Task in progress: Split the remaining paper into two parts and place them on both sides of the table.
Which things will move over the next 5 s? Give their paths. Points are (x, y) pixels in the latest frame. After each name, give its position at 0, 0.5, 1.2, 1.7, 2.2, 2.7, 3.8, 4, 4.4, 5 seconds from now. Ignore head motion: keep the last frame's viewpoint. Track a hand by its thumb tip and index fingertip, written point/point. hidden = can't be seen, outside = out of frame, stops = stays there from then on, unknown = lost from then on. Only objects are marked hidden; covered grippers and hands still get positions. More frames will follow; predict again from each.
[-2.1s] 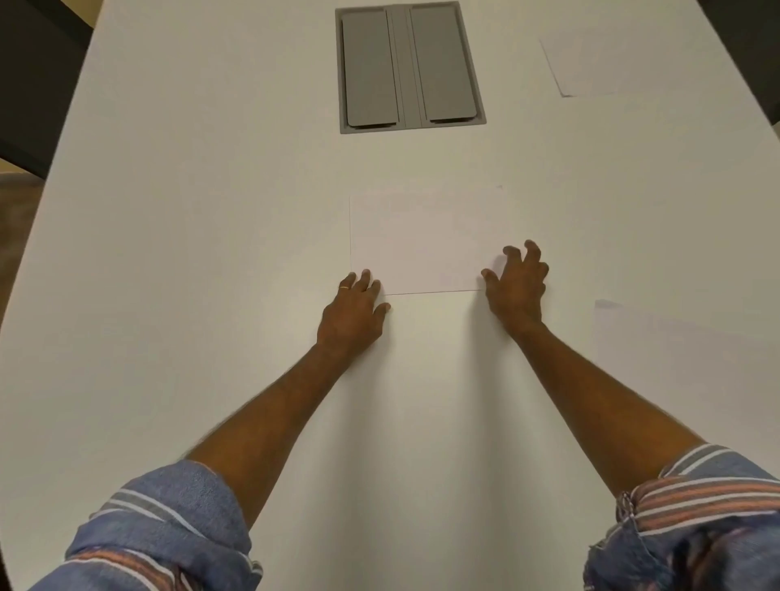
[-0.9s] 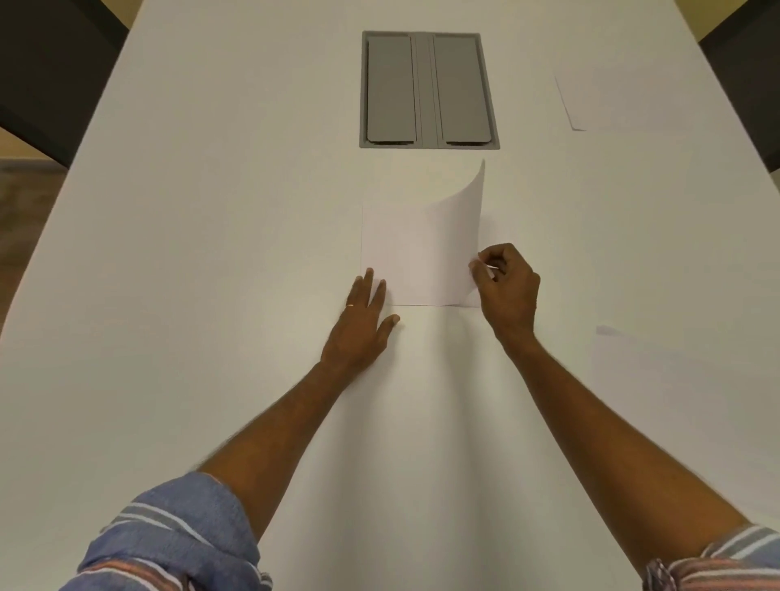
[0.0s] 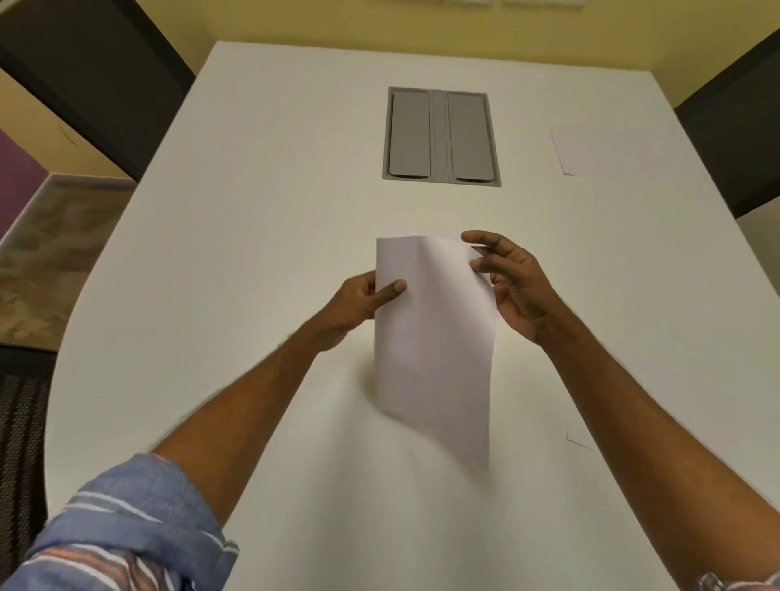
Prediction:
white paper sheet: (435, 335) (382, 393) (255, 423) (242, 405) (240, 394) (237, 391) (243, 379) (244, 379) (243, 381) (238, 383)
left hand: (404, 280)/(407, 275) (342, 384)/(335, 370) (192, 401)/(198, 375) (172, 375)/(188, 358) (202, 398)/(201, 357) (200, 456)/(203, 389) (194, 439)/(209, 368) (194, 438)/(209, 370) (193, 438)/(206, 373) (196, 425)/(192, 369)
right hand: (473, 267)/(463, 237) (449, 344)/(467, 317) (265, 484)/(276, 481) (239, 471)/(245, 469) (240, 445)/(243, 446) (253, 409)/(265, 381) (244, 416)/(256, 373) (245, 417)/(257, 373) (245, 419)/(258, 377) (242, 398)/(257, 361)

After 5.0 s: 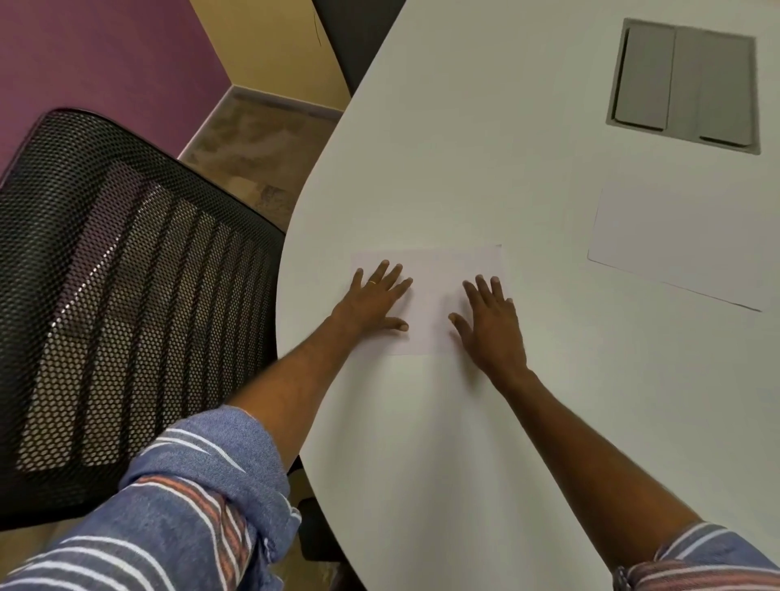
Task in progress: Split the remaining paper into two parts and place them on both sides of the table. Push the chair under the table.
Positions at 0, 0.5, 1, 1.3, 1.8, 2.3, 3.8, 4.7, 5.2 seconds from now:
white paper sheet: (429, 301) (412, 299) stops
left hand: (407, 326)/(407, 275) (376, 292)/(367, 238) (302, 298)/(300, 215) (237, 270)/(216, 148) outside outside outside outside (465, 27)/(522, 7)
right hand: (456, 313)/(472, 283) (440, 302)/(465, 263) (369, 303)/(416, 248) (312, 270)/(366, 192) (53, 188)/(105, 69) outside outside outside/(437, 1) (493, 70)/(539, 90)

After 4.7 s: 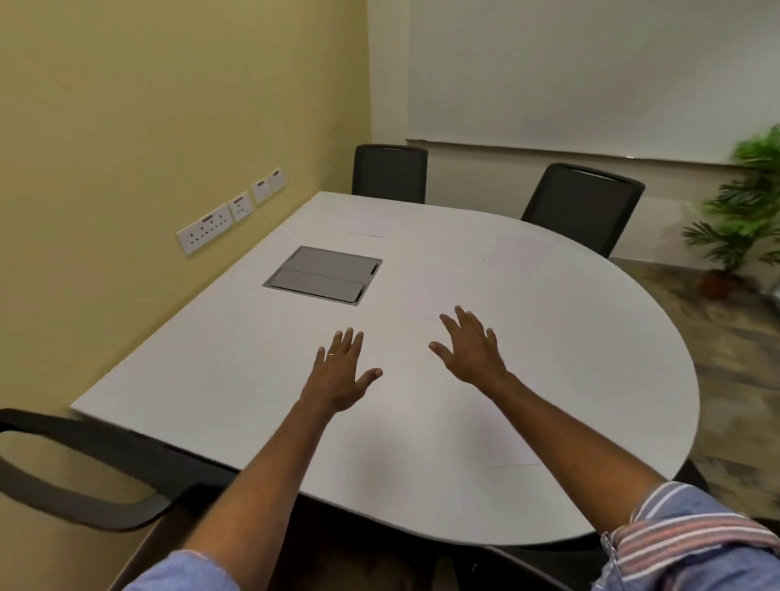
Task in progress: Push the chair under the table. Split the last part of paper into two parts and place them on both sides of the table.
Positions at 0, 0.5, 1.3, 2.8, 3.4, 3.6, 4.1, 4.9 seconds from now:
white paper sheet: (444, 294) (444, 294) (444, 294) (440, 300) (437, 293) (427, 288) (374, 320) (276, 370)
left hand: (378, 367)/(357, 331) (398, 327)/(386, 301) (418, 300)/(412, 285) (425, 316)/(422, 303) (414, 293)/(405, 295) (403, 285)/(406, 304) (353, 311)/(347, 308) (245, 370)/(248, 356)
right hand: (434, 343)/(447, 316) (438, 315)/(451, 300) (444, 305)/(456, 295) (445, 305)/(469, 301) (444, 279)/(449, 275) (435, 270)/(442, 263) (393, 321)/(402, 316) (281, 388)/(285, 375)

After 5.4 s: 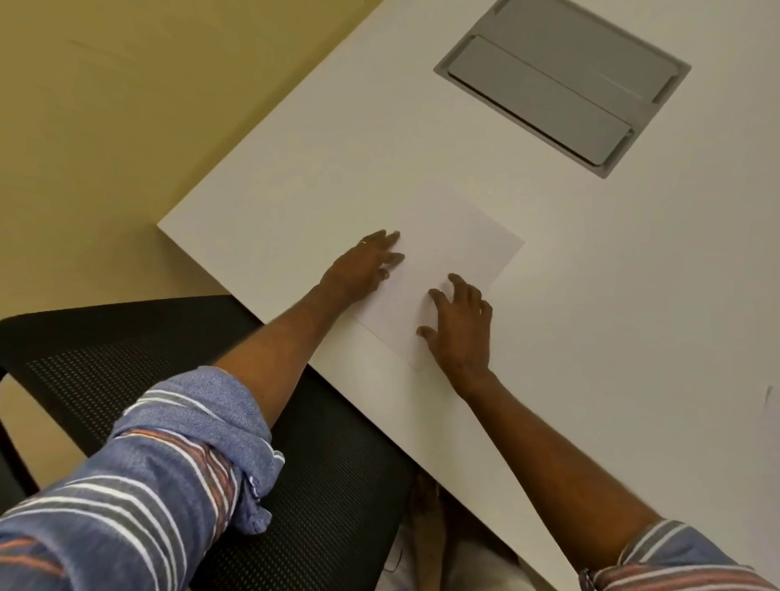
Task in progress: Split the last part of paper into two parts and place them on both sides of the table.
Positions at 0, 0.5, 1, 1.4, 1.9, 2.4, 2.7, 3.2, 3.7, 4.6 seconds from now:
white paper sheet: (429, 268) (426, 269) (427, 262) (423, 251) (422, 245) stops
left hand: (384, 271)/(400, 252) (397, 292)/(401, 250) (397, 285)/(401, 240) (396, 278)/(395, 231) (406, 290)/(411, 229) (406, 292)/(412, 224) (406, 292)/(412, 225) (404, 292)/(407, 227) (405, 292)/(406, 228) (411, 255)/(404, 211)
right hand: (422, 330)/(437, 292) (409, 330)/(416, 284) (411, 321)/(417, 276) (414, 312)/(414, 266) (410, 303)/(412, 257) (401, 296)/(407, 252) (401, 298)/(404, 254) (402, 298)/(402, 258) (405, 296)/(402, 259) (422, 262)/(430, 225)

